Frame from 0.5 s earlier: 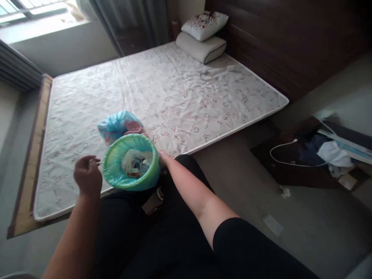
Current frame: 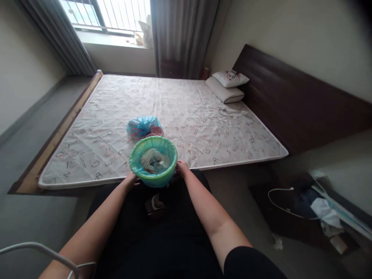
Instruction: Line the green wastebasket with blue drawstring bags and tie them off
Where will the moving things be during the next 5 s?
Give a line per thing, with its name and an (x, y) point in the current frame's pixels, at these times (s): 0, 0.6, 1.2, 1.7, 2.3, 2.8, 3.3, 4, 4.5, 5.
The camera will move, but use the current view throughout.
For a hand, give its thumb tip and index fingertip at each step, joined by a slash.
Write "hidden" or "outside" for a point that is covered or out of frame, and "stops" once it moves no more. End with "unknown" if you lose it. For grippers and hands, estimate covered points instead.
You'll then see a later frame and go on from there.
green wastebasket: (153, 162) (147, 168) (145, 167) (137, 169) (142, 172) (143, 184) (141, 191) (117, 204) stops
blue drawstring bag holding white trash: (153, 162) (158, 164) (156, 166) (152, 165) (158, 166) (163, 173) (161, 177) (151, 184) (145, 190) (135, 193)
right hand: (174, 159)/(173, 162) (188, 164)/(185, 167) (159, 187)/(162, 184) (163, 180)/(166, 179) (183, 157)/(184, 163) (178, 160)/(179, 157) (177, 166)/(178, 161) (160, 178)/(162, 164) (173, 196)/(176, 195) (165, 172)/(170, 156)

